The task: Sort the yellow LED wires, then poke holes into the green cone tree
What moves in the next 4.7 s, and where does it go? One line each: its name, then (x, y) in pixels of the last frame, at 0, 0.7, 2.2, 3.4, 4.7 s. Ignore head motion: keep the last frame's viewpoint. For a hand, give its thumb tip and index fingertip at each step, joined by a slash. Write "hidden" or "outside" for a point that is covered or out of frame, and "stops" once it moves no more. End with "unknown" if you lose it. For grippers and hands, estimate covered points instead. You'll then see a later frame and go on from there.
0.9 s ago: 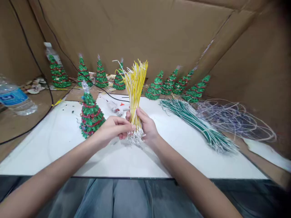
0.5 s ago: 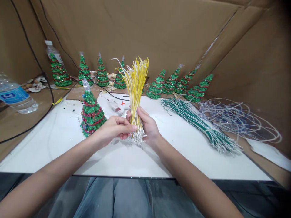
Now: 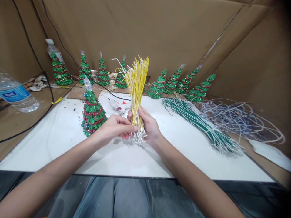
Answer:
large bundle of yellow LED wires: (136, 100) (136, 101) (134, 105) (134, 104) (132, 108)
left hand: (140, 131)/(133, 132) (133, 129)/(132, 132) (133, 128)/(133, 130) (134, 128)/(135, 130) (137, 133)/(131, 131)
right hand: (136, 107)/(134, 110) (136, 106)/(134, 108) (134, 107)/(131, 111) (134, 107)/(134, 110) (132, 128)/(128, 113)

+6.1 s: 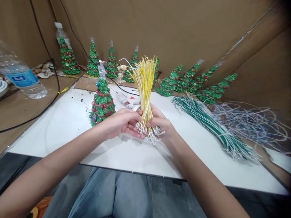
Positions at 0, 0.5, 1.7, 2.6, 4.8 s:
left hand: (145, 120)/(146, 124) (147, 122)/(147, 126) (150, 119)/(149, 126) (145, 125)/(141, 124) (149, 123)/(141, 129)

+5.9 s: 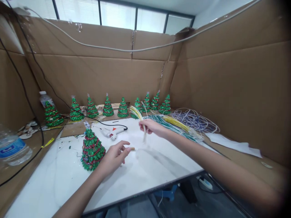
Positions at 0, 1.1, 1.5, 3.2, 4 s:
small bunch of yellow LED wires: (142, 120) (150, 128) (152, 130) stops
left hand: (131, 149)/(131, 147) (133, 152)/(133, 155) (108, 146)/(108, 146) (89, 145)/(91, 132) (90, 143)/(90, 134)
right hand: (136, 125)/(136, 127) (151, 127)/(153, 129) (151, 124)/(152, 125) (160, 118)/(160, 119) (159, 132)/(161, 132)

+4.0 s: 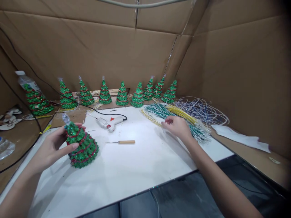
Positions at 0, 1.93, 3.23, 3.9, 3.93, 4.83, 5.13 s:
wooden-handled awl: (123, 142) (123, 142) (118, 137) (93, 151) (93, 152) (97, 149) (95, 149)
left hand: (80, 140)/(81, 128) (94, 149)/(81, 128) (85, 150)/(82, 128) (87, 150)/(82, 128) stops

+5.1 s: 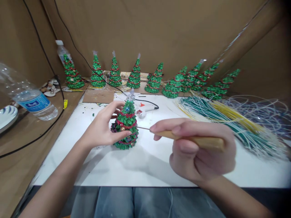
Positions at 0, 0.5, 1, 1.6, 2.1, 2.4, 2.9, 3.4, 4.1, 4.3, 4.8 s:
wooden-handled awl: (178, 136) (164, 120) (168, 126) (172, 132) (181, 154) (178, 151) (172, 172) (160, 171) (183, 144) (184, 147) (179, 158)
right hand: (180, 141)/(175, 134) (164, 120)/(160, 118) unknown

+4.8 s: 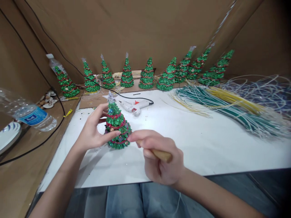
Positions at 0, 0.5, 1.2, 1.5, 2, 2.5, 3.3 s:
green cone tree with red garland and star: (116, 125) (117, 125) (115, 126) (114, 125) (115, 126) (115, 126) (103, 113)
wooden-handled awl: (151, 150) (158, 177) (138, 135) (127, 125) (139, 158) (130, 169) (231, 134)
left hand: (121, 131)/(115, 109) (120, 131)/(113, 110) (120, 132)/(114, 110) (119, 132)/(114, 109) (120, 133)/(114, 110) (120, 132)/(114, 109) (105, 115)/(87, 98)
right hand: (139, 150)/(135, 147) (154, 181)/(144, 179) (131, 137)/(128, 138) (120, 124)/(116, 127) (133, 159)/(127, 164) (128, 169)/(125, 171) (225, 132)/(226, 130)

